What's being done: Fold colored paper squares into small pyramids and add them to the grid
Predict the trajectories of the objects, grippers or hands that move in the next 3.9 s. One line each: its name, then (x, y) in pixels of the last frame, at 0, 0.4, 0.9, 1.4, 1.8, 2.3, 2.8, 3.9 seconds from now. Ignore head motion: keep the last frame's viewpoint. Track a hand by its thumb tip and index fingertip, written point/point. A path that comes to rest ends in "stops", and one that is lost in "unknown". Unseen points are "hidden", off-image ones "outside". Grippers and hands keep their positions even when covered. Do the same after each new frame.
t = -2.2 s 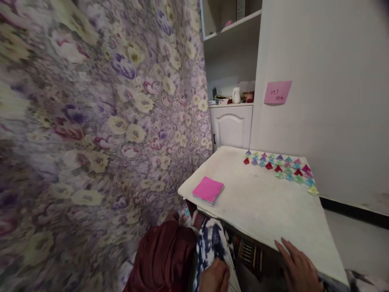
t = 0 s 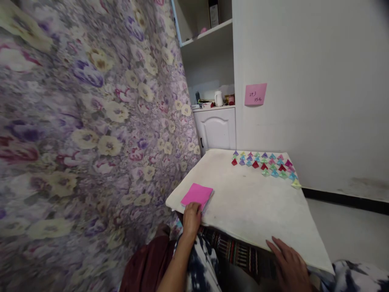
magenta paper square: (197, 195) (197, 195) (196, 194) (197, 194) (193, 193) (220, 201) (256, 218) (262, 221)
left hand: (202, 208)/(201, 205) (202, 207)/(201, 205) (201, 205)/(199, 202) (198, 201)/(196, 199) (189, 198)/(188, 196) (219, 221)/(221, 215) (260, 247)/(270, 245) (244, 220)/(245, 218)
right hand: (281, 261)/(269, 243) (281, 262)/(268, 243) (282, 263)/(268, 243) (282, 262)/(268, 243) (280, 261)/(268, 243) (275, 252)/(271, 236) (274, 217)/(280, 211) (281, 224)/(275, 221)

